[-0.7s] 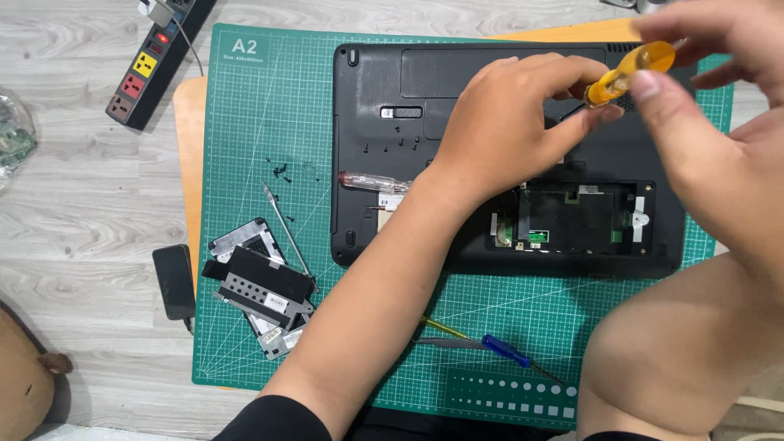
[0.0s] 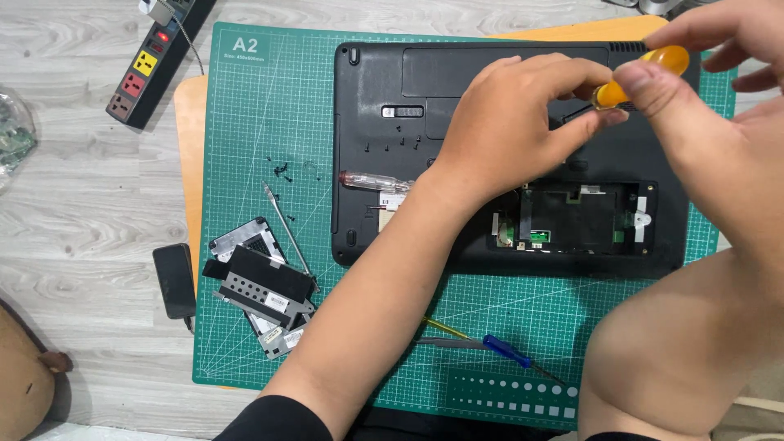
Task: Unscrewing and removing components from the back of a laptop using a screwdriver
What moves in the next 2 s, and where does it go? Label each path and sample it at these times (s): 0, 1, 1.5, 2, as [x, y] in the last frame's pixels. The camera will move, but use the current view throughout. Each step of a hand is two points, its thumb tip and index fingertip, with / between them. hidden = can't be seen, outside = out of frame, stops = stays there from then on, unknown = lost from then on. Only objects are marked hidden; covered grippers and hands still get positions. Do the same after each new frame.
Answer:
right hand: [634, 65]/[662, 37] [647, 82]/[634, 34] [667, 67]/[641, 27] [633, 70]/[651, 33]

